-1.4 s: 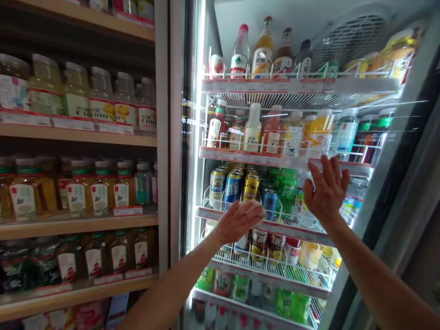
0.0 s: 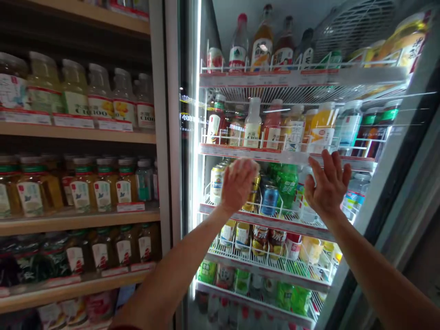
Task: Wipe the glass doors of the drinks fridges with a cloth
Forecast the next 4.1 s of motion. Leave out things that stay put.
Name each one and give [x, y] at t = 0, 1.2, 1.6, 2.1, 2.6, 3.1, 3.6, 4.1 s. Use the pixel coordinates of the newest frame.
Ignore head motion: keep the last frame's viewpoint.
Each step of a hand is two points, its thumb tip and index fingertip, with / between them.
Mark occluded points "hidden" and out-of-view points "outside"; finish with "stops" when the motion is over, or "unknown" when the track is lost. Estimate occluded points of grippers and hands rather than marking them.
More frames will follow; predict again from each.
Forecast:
small white-pink cloth: [245, 171] [219, 168] [224, 189] [239, 213] [202, 175] [264, 179] [266, 145] [219, 117]
left hand: [246, 184]/[255, 171] [227, 183]/[228, 169] [225, 200]/[230, 188] [231, 216]/[244, 211] [222, 196]/[227, 184] [252, 184]/[268, 175] [259, 157]/[276, 145] [238, 135]/[241, 117]

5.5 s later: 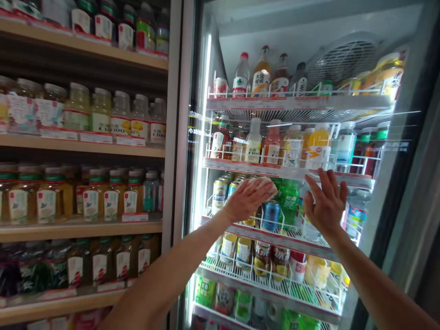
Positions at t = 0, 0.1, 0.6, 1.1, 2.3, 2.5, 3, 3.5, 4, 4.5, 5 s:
small white-pink cloth: [261, 190] [229, 165] [235, 174] [252, 206] [250, 226] [221, 201] [213, 201] [240, 214] [231, 189] [222, 173] [263, 204]
left hand: [251, 192]/[265, 181] [242, 183]/[251, 168] [242, 192]/[248, 177] [243, 209]/[253, 198] [240, 228]/[251, 218] [232, 219]/[238, 206] [224, 215]/[226, 202] [234, 218]/[244, 208] [229, 203]/[237, 192] [234, 195]/[238, 181] [251, 207]/[265, 196]
right hand: [304, 192]/[305, 175] [305, 192]/[306, 176] [306, 193]/[305, 176] [306, 193]/[305, 176] [299, 209]/[300, 192] [298, 210]/[299, 193] [300, 211]/[300, 194] [301, 211]/[301, 195] [302, 217]/[302, 198] [303, 215]/[302, 197] [304, 212]/[301, 197]

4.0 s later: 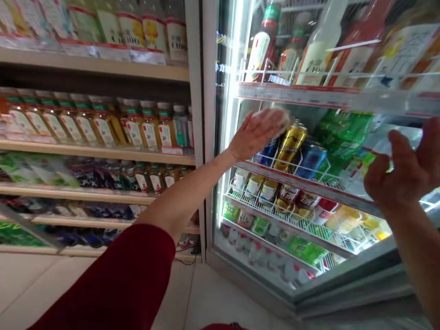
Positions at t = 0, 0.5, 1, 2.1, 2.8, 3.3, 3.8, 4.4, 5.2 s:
small white-pink cloth: [271, 121] [262, 97] [314, 141] [294, 80] [343, 63] [305, 41] [396, 64] [405, 110] [339, 155]
left hand: [265, 138]/[278, 126] [275, 129]/[283, 110] [294, 144]/[322, 130] [292, 104]/[315, 76] [319, 98]/[357, 33] [267, 98]/[265, 58] [268, 98]/[263, 65] [276, 126]/[273, 96] [275, 158]/[273, 133]
right hand: [372, 162]/[393, 133] [376, 160]/[389, 133] [379, 156]/[388, 133] [379, 156]/[388, 132] [380, 144]/[408, 112] [276, 73]/[286, 31] [380, 97]/[402, 58] [393, 134]/[407, 104] [344, 171]/[348, 150]

